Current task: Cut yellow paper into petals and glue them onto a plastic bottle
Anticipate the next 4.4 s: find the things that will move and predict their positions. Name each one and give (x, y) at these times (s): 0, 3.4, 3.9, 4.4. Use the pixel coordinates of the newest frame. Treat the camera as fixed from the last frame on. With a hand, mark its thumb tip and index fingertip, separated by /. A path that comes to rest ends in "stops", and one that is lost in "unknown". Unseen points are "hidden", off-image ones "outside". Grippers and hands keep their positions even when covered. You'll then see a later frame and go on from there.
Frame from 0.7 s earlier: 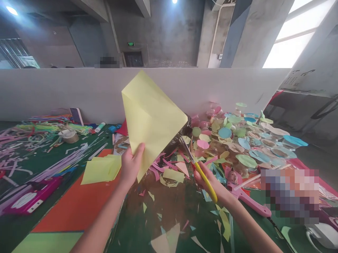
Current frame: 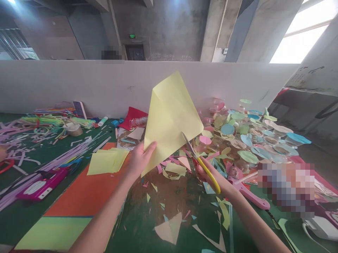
yellow paper sheet: (170, 121) (185, 138) (184, 142) (184, 145)
left hand: (156, 142)/(156, 139) (168, 153)/(166, 154) (171, 156)/(168, 156) (173, 159)/(169, 160)

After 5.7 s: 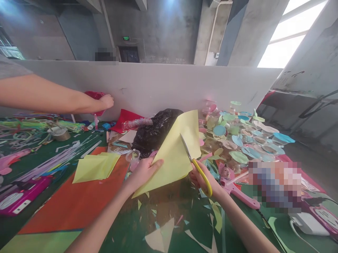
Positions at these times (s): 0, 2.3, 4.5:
yellow paper sheet: (174, 153) (175, 162) (171, 166)
left hand: (163, 160)/(159, 168) (166, 165)/(160, 175) (171, 168)/(165, 177)
right hand: (188, 163)/(193, 171) (185, 168)/(190, 173) (184, 169)/(188, 169)

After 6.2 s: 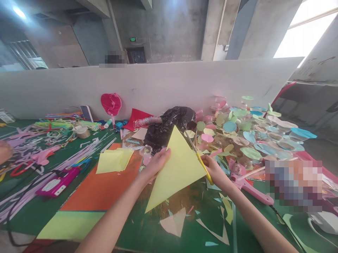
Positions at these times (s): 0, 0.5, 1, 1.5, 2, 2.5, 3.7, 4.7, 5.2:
yellow paper sheet: (175, 170) (177, 172) (180, 174) (196, 173) (177, 171) (173, 180) (172, 179) (173, 178) (174, 182)
right hand: (193, 162)/(197, 162) (202, 165)/(201, 163) (194, 164)/(189, 169) (196, 158)/(197, 163) (201, 155)/(205, 168) (195, 162)/(195, 168) (198, 167)/(191, 166) (193, 166)/(188, 163) (191, 166)/(189, 170)

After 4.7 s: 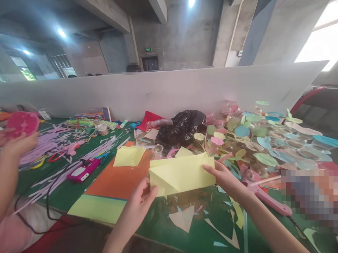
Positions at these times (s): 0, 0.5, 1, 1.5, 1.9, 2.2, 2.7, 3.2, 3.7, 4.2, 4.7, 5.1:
yellow paper sheet: (182, 174) (183, 178) (182, 177) (181, 178) (181, 176) (176, 167) (207, 169) (208, 169) (202, 162) (196, 159) (191, 157) (195, 153)
left hand: (157, 186)/(158, 183) (159, 173)/(158, 171) (159, 174)/(156, 184) (158, 174)/(151, 187) (157, 176)/(149, 189) (148, 171)/(145, 183) (174, 171)/(170, 185) (175, 174)/(172, 187) (172, 169)/(169, 182) (169, 169)/(163, 184) (169, 168)/(165, 178) (182, 180)/(178, 191)
right hand: (202, 164)/(197, 162) (200, 164)/(198, 169) (197, 164)/(201, 175) (196, 165)/(205, 176) (198, 163)/(200, 174) (210, 156)/(201, 162) (180, 193)/(177, 196) (177, 195)/(178, 196) (180, 186)/(177, 178) (182, 181)/(186, 190) (190, 173)/(196, 187) (196, 166)/(202, 179)

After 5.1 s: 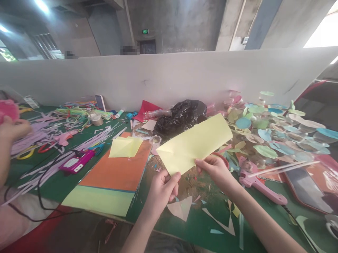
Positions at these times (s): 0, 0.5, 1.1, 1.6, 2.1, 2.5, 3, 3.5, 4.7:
yellow paper sheet: (194, 144) (181, 157) (174, 164) (176, 171) (181, 170) (190, 168) (184, 163) (174, 161) (191, 161)
left hand: (180, 172)/(176, 182) (172, 180)/(169, 191) (171, 183)/(173, 182) (174, 192)/(172, 171) (161, 174)/(162, 161) (169, 176)/(169, 166) (166, 171)/(166, 171) (158, 168)/(157, 167) (175, 188)/(184, 179)
right hand: (196, 158)/(201, 171) (223, 140)/(220, 148) (199, 174)/(186, 157) (205, 166)/(190, 157) (207, 164)/(191, 156) (198, 173)/(187, 166) (204, 167)/(189, 161) (212, 157)/(203, 150) (197, 158)/(187, 161)

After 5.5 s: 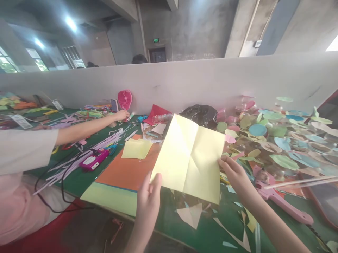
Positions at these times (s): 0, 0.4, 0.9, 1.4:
yellow paper sheet: (190, 158) (193, 160) (203, 162) (190, 157)
left hand: (161, 173)/(163, 176) (165, 163)/(161, 158) (202, 201)/(179, 168) (175, 173)/(173, 170)

